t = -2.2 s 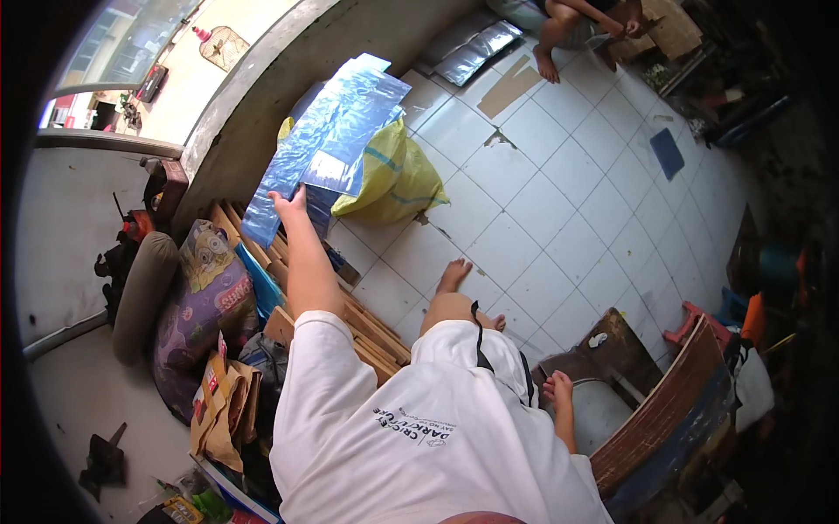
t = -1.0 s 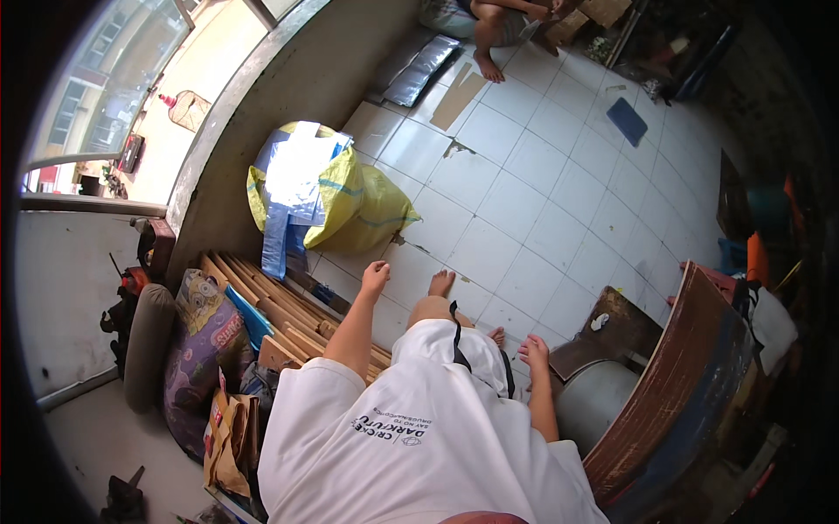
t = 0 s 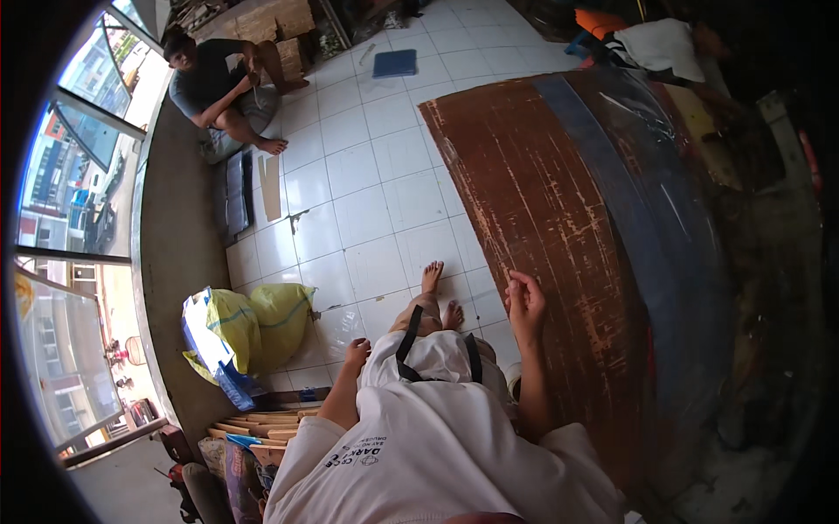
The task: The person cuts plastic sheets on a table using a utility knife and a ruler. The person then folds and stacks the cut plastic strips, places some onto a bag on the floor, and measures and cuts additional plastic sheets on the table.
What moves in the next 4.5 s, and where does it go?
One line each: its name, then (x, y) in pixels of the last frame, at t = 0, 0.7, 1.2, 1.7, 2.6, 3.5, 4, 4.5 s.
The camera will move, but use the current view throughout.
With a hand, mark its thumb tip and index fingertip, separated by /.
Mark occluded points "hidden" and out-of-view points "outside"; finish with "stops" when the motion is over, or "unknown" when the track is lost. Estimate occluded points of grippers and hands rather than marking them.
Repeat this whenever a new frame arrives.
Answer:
straight bluish plastic strip: (632, 229) (632, 229) (605, 173) (586, 156) (527, 168) (545, 190) (579, 233) (590, 238)
left hand: (368, 339)/(367, 338) (391, 281)/(388, 279) (385, 271)/(381, 272) (392, 195)/(387, 187) (454, 130)/(436, 121) (454, 130)/(437, 120) (457, 139)/(457, 139) (502, 176)/(489, 171)
right hand: (513, 283)/(509, 275) (569, 219)/(588, 204) (588, 178)/(609, 149) (573, 172)/(591, 131) (517, 197)/(534, 161) (517, 197)/(537, 167) (597, 335)/(605, 329) (624, 323)/(652, 279)

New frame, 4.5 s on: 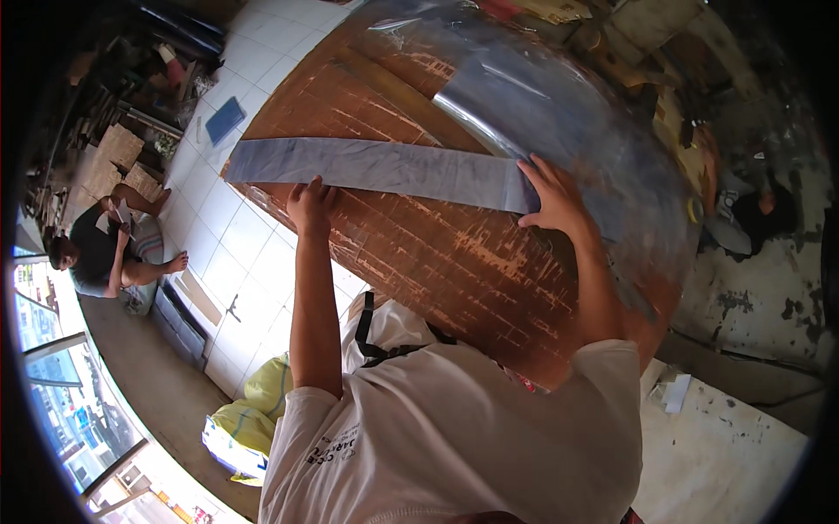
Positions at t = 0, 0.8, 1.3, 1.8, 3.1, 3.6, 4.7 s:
straight bluish plastic strip: (426, 172) (411, 182) (411, 185) (408, 183) (439, 210) (455, 226) (427, 200)
left hand: (315, 178)/(308, 179) (339, 163)/(323, 156) (331, 145)/(321, 137) (325, 226)/(319, 214) (322, 145)/(299, 133) (318, 141)/(298, 132) (324, 146)/(304, 134)
right hand: (524, 222)/(522, 162) (537, 291)/(540, 219) (491, 275)/(500, 216) (464, 273)/(482, 228) (598, 306)/(593, 316) stops

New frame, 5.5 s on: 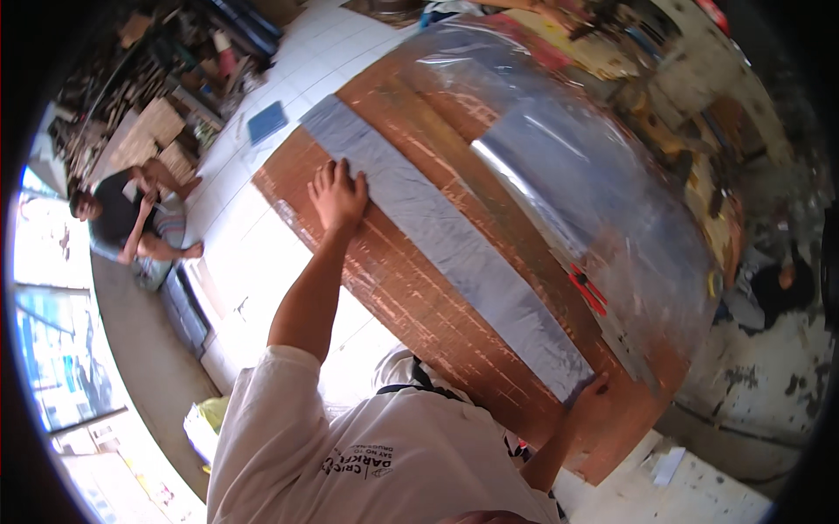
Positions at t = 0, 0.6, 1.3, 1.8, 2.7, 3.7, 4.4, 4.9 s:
straight bluish plastic strip: (452, 246) (409, 202) stops
right hand: (607, 372)/(607, 378) (611, 356)/(617, 353) (603, 316)/(608, 313) (403, 234)/(426, 200) stops

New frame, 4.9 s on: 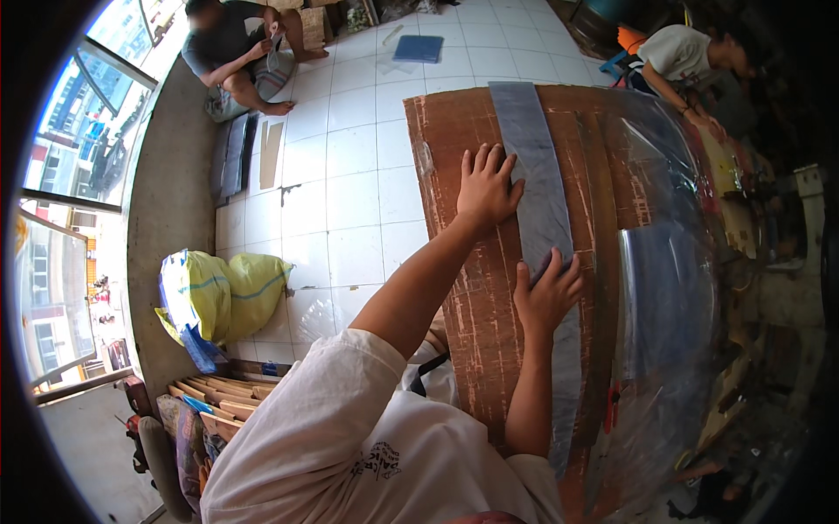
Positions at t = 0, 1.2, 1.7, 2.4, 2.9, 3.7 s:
notched bluish plastic sheet: (174, 296) (174, 296) (181, 302) (112, 292) (143, 132) (251, 120)
left hand: (521, 181)/(511, 154) (208, 350)/(197, 350) (204, 349)/(182, 343) (125, 342)/(109, 345) (106, 229)/(83, 202) (188, 184)/(187, 98)
right hand: (524, 263)/(559, 250) (470, 301)/(505, 284) (491, 316)/(519, 281) (452, 305)/(488, 280) (423, 301)/(465, 286) (365, 182)/(381, 182)

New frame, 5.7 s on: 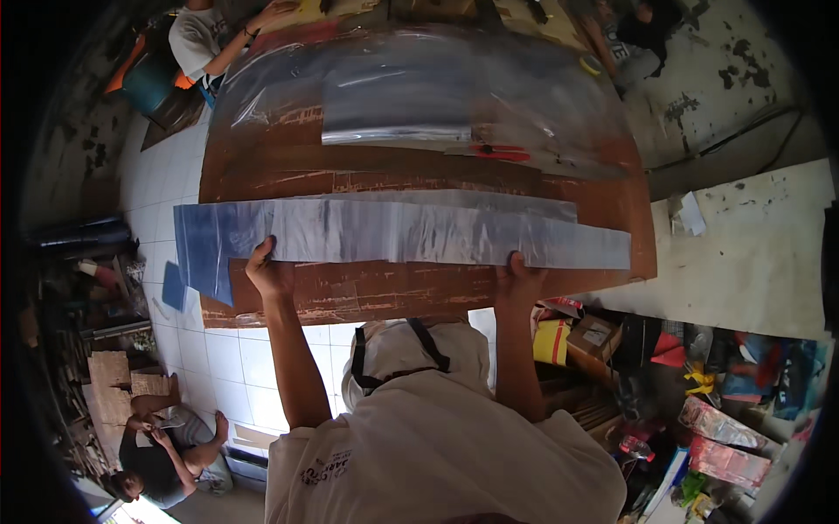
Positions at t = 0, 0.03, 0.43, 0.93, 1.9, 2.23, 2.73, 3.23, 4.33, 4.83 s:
notched bluish plastic sheet: (393, 233) (398, 232) (430, 229) (506, 224) stops
shorter steel ruler: (535, 165) (535, 165) (535, 165) (531, 170) (610, 200) (699, 210) (569, 285) (551, 294) (566, 281) (566, 281)
left hand: (262, 246)/(266, 225) (269, 239)/(274, 220) (284, 222)/(291, 227) (313, 187)/(310, 194) unknown
right hand: (515, 256)/(541, 242) (516, 253)/(540, 241) (540, 255)/(538, 256) (563, 182)/(558, 170) (701, 219)/(696, 216) (766, 256)/(764, 253) (649, 375)/(653, 367) (541, 354)/(533, 361) (566, 333)/(564, 341) (563, 330)/(560, 339)

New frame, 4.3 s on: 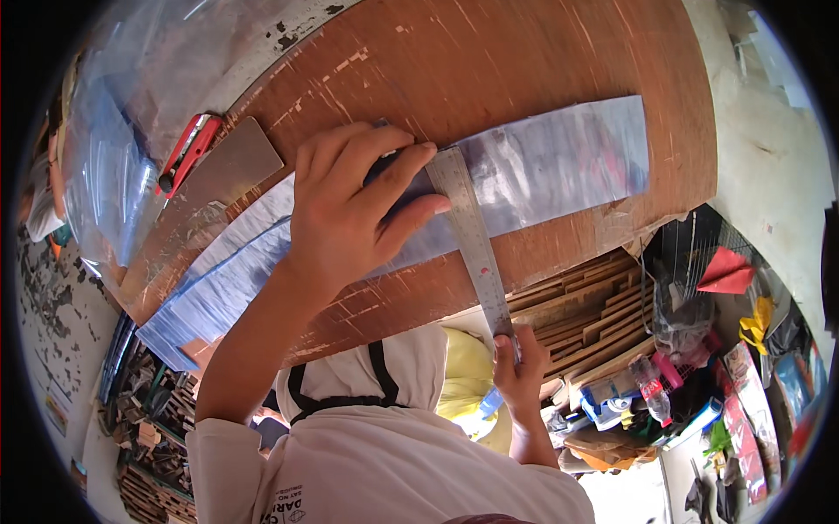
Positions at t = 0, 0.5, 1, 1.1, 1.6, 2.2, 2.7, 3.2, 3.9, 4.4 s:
left hand: (437, 204)/(423, 150) (435, 196)/(427, 148) (443, 190)/(429, 146) (444, 188)/(430, 144) (447, 189)/(433, 144) (448, 187)/(437, 143) (434, 187)/(423, 155) (428, 181)/(412, 161) stops
right hand: (500, 335)/(502, 340) (499, 323)/(499, 331) (500, 311)/(501, 317) (500, 311)/(501, 315) (502, 308)/(502, 311) (511, 305)/(512, 316) (496, 312)/(495, 315) (490, 314)/(491, 316) (493, 316)/(492, 319) (492, 307)/(493, 311)

